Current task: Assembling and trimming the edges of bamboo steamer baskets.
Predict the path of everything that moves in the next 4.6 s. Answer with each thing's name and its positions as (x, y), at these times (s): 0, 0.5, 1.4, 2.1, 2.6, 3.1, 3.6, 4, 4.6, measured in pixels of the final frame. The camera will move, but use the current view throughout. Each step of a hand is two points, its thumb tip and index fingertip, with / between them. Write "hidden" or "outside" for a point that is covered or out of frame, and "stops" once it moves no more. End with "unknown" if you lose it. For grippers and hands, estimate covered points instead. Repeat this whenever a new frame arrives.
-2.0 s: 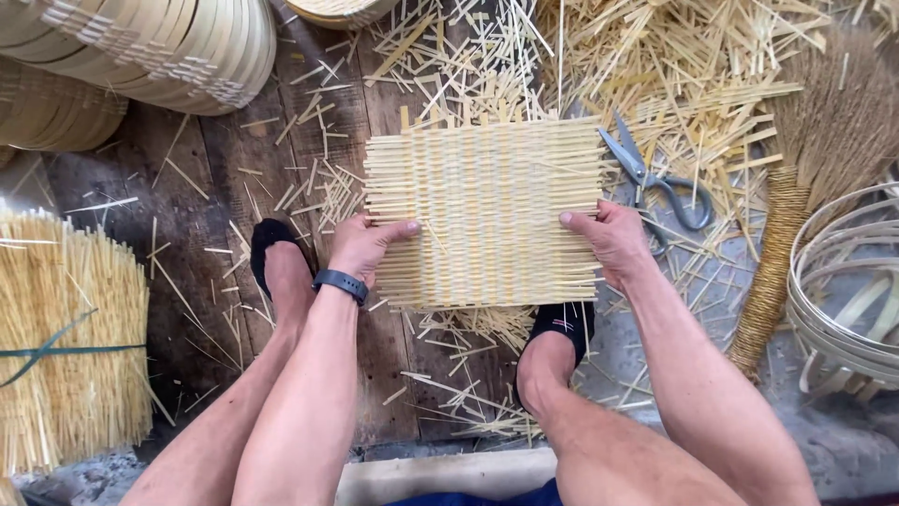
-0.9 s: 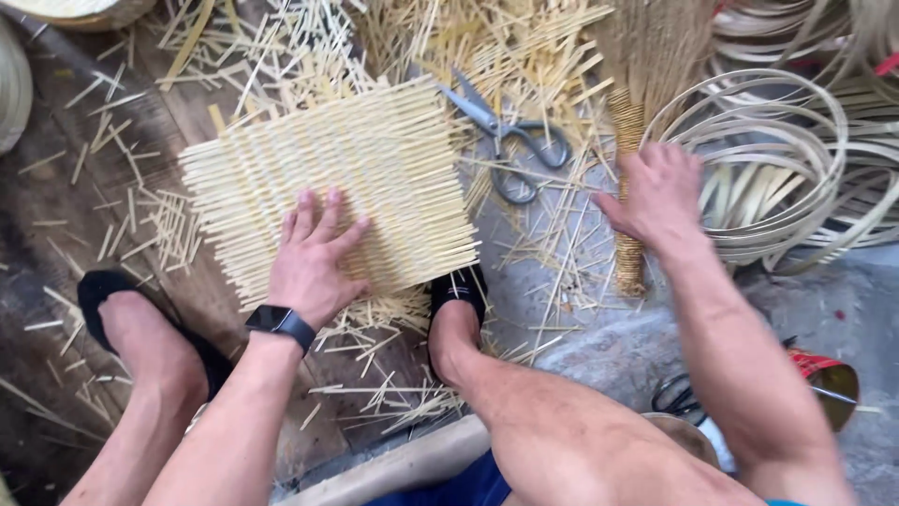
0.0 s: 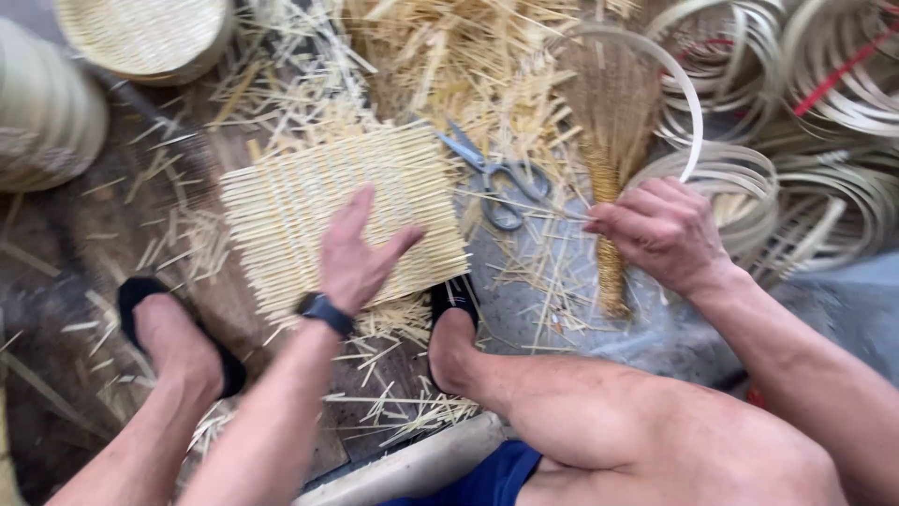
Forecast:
woven bamboo mat: (346, 222) (346, 222) (346, 222) (346, 222) (346, 222) (334, 239) (358, 248) (346, 286) (343, 277)
thin bamboo hoop: (618, 124) (344, 219) (347, 259) (361, 253) (359, 244) (345, 254) (364, 261) (349, 290) (346, 279)
left hand: (420, 232)/(370, 187) (223, 236)/(249, 219) (276, 288)/(265, 276) (293, 284)/(279, 271) (290, 260)/(280, 255) (284, 233)/(263, 221) (326, 211)/(325, 205) (323, 222)/(325, 222) (279, 203)/(292, 204)
right hand: (591, 227)/(602, 217) (428, 104)/(423, 145) (411, 223)/(403, 204) (419, 219)/(416, 203) (419, 208)/(417, 193) (364, 261)/(371, 202) (343, 337)/(320, 299) (346, 241)/(331, 226) (319, 198)/(318, 202)

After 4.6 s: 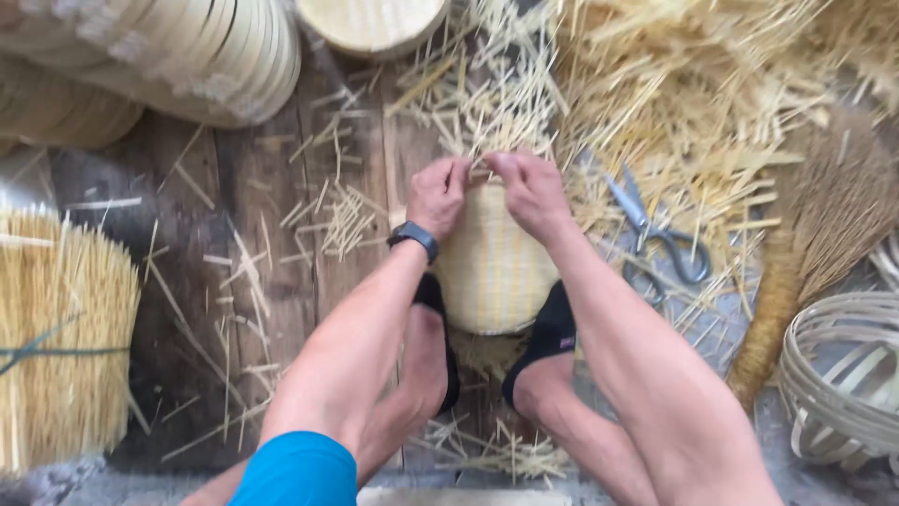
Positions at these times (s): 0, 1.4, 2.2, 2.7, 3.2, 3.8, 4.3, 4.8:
woven bamboo mat: (489, 253) (482, 244) (481, 251) (490, 250) (481, 246) (498, 254) (484, 271) (475, 278)
grey-handled scissors: (648, 232) (632, 231) (572, 269) (638, 234) (604, 278) (578, 250) (590, 244) (589, 244)
round wooden disc: hidden (482, 237) (482, 242) (488, 242) (478, 236) (502, 249) (491, 264) (483, 270)
left hand: (462, 159)/(467, 161) (533, 267)/(473, 201) (493, 267)/(482, 205) (500, 255)/(406, 181) (509, 263)/(477, 206) (511, 275)/(500, 219) (480, 286)/(504, 234) (528, 293)/(500, 238)
right hand: (500, 168)/(493, 170) (638, 282)/(671, 256) (583, 267)/(573, 272) (599, 259)/(605, 270) (587, 304)/(626, 292) (588, 267)/(620, 260) (623, 258)/(631, 255) (595, 252)/(622, 252)

